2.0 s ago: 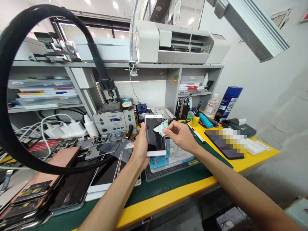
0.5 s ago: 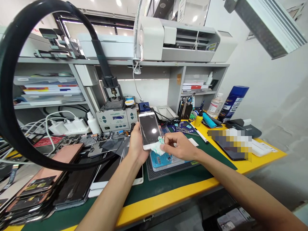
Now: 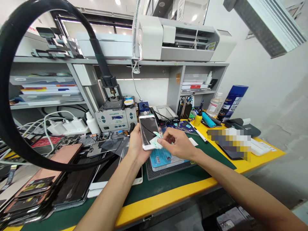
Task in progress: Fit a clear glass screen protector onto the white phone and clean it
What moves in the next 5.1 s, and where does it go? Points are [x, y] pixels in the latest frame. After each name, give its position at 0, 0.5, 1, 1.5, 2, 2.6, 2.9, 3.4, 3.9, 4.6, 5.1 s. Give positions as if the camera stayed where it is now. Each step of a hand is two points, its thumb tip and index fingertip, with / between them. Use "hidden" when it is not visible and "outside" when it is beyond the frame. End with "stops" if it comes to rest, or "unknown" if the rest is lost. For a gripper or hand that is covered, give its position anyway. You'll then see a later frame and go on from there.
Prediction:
white smartphone: [150, 132] [150, 132] [156, 135] [155, 135] [155, 134] [158, 141] [158, 139] [148, 134] [149, 135] [155, 140] [156, 145]
small white and green cleaning wipe: [156, 141] [151, 144] [151, 148] [147, 146] [147, 144] [154, 132] [160, 127] [152, 139] [155, 132] [161, 125] [157, 133]
left hand: [143, 123]/[152, 123] [144, 125]/[153, 124] [145, 128]/[152, 133] [141, 125]/[155, 129] [141, 124]/[155, 127] [142, 125]/[160, 127] [141, 124]/[160, 126] [132, 122]/[151, 122] [136, 122]/[153, 123] [145, 123]/[161, 127] [150, 124]/[164, 129]
right hand: [160, 140]/[166, 142] [157, 150]/[158, 148] [156, 149]/[153, 149] [157, 164]/[145, 151] [158, 170]/[145, 144] [162, 144]/[152, 131] [166, 135]/[157, 126] [162, 150]/[150, 138] [164, 140]/[153, 132] [167, 130]/[158, 124] [165, 137]/[154, 135]

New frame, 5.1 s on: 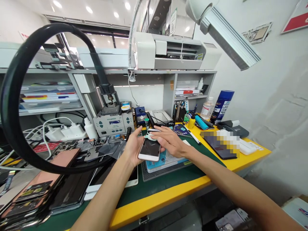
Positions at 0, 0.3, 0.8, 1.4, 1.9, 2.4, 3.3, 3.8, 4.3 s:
white smartphone: [151, 148] [152, 148] [154, 147] [152, 148] [148, 142] [144, 139] [148, 139] [149, 143] [151, 147]
small white and green cleaning wipe: [151, 135] [152, 132] [153, 130] [145, 139] [138, 151] [137, 149] [151, 136] [154, 127] [157, 129]
left hand: [145, 127]/[158, 132] [146, 128]/[159, 133] [147, 128]/[160, 133] [145, 128]/[158, 133] [138, 128]/[152, 130] [129, 126]/[147, 125] [144, 131]/[152, 129] [149, 132]/[157, 133] [150, 129]/[162, 135]
right hand: [158, 139]/[148, 138] [158, 137]/[150, 133] [157, 138]/[150, 130] [150, 153]/[144, 142] [147, 172]/[138, 156] [147, 169]/[138, 154] [161, 141]/[151, 139] [164, 129]/[156, 127] [165, 129]/[155, 129]

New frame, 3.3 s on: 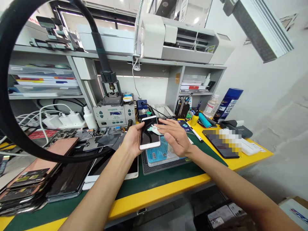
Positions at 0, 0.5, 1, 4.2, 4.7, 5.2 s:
white smartphone: [150, 133] [151, 136] [153, 141] [155, 138] [157, 139] [159, 139]
small white and green cleaning wipe: [154, 130] [158, 121] [161, 122] [149, 138] [149, 136] [150, 132]
left hand: [146, 124]/[154, 122] [152, 125]/[160, 127] [153, 123]/[166, 129] [152, 128]/[161, 129] [153, 127]/[157, 130] [147, 123]/[160, 126]
right hand: [165, 135]/[155, 133] [169, 124]/[159, 121] [169, 123]/[158, 123] unknown

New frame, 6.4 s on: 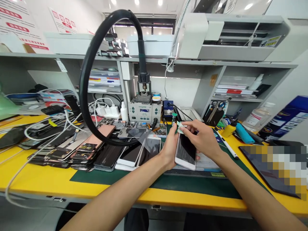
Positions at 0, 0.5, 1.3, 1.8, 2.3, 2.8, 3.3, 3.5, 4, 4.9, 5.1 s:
white smartphone: [186, 148] [185, 146] [173, 136] [171, 132] [178, 136] [184, 142] [187, 148] [191, 152] [188, 151] [178, 139] [178, 138]
small white and green cleaning wipe: [180, 128] [176, 136] [170, 147] [181, 143] [184, 131] [189, 121] [188, 124] [186, 125] [181, 130] [168, 152] [169, 153]
left hand: [177, 125]/[197, 132] [176, 125]/[191, 132] [165, 123]/[180, 124] [173, 126]/[179, 124] [176, 125]/[183, 129] [180, 129]/[194, 136] [183, 132]/[201, 141] [183, 134]/[203, 141] [174, 128]/[196, 138] [167, 124]/[185, 128] [166, 124]/[185, 127]
right hand: [182, 128]/[182, 127] [179, 139]/[175, 137] [175, 151]/[172, 149] [187, 147]/[183, 144] [187, 133]/[182, 134] [191, 123]/[189, 124] [190, 126]/[189, 128] [189, 128]/[188, 129] [186, 137]/[178, 128] [175, 156]/[169, 154] [175, 156]/[170, 155]

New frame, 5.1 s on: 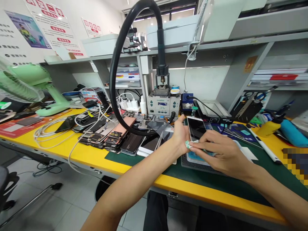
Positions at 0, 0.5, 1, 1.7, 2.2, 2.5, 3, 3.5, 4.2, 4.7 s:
white smartphone: [198, 132] [193, 129] [194, 128] [201, 132] [196, 132] [193, 133] [196, 134] [198, 137] [203, 141] [202, 135]
small white and green cleaning wipe: [188, 145] [200, 143] [209, 143] [214, 122] [217, 122] [214, 122] [211, 119] [213, 116] [215, 116] [193, 130]
left hand: [184, 117]/[207, 120] [182, 115]/[201, 118] [198, 123]/[205, 123] [204, 120]/[212, 126] [200, 123]/[205, 129] [198, 125]/[204, 130] [200, 122]/[214, 134] [200, 124]/[215, 138] [206, 125]/[219, 144] [200, 121]/[209, 139]
right hand: [195, 149]/[189, 148] [204, 146]/[201, 146] [216, 146]/[210, 143] [219, 125]/[214, 124] [215, 121]/[214, 120] [217, 120]/[213, 121] [217, 123]/[211, 121] [217, 118]/[212, 117] [220, 119]/[213, 116] [199, 138]/[192, 134]

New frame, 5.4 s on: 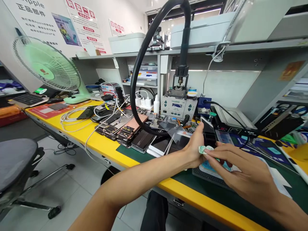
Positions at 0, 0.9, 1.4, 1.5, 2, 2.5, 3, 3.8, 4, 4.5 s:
white smartphone: [209, 136] [203, 130] [206, 132] [206, 132] [211, 136] [219, 142] [220, 144] [229, 161] [229, 163] [224, 165]
small white and green cleaning wipe: [205, 150] [219, 147] [227, 150] [226, 149] [227, 140] [245, 133] [251, 132] [241, 132] [238, 135] [226, 147]
left hand: [202, 122]/[226, 135] [196, 120]/[216, 125] [199, 122]/[221, 127] [199, 122]/[221, 127] [205, 123]/[220, 130] [214, 126]/[241, 141] [217, 128]/[242, 145] [228, 142]/[252, 170] [230, 143]/[252, 171] [221, 132]/[254, 165]
right hand: [209, 159]/[205, 155] [222, 149]/[222, 153] [226, 146]/[230, 150] [224, 145]/[229, 150] [227, 138]/[228, 141] [243, 128]/[246, 132] [248, 127]/[245, 128] [245, 132]/[239, 134] [249, 137]/[237, 136] [235, 154]/[217, 145]

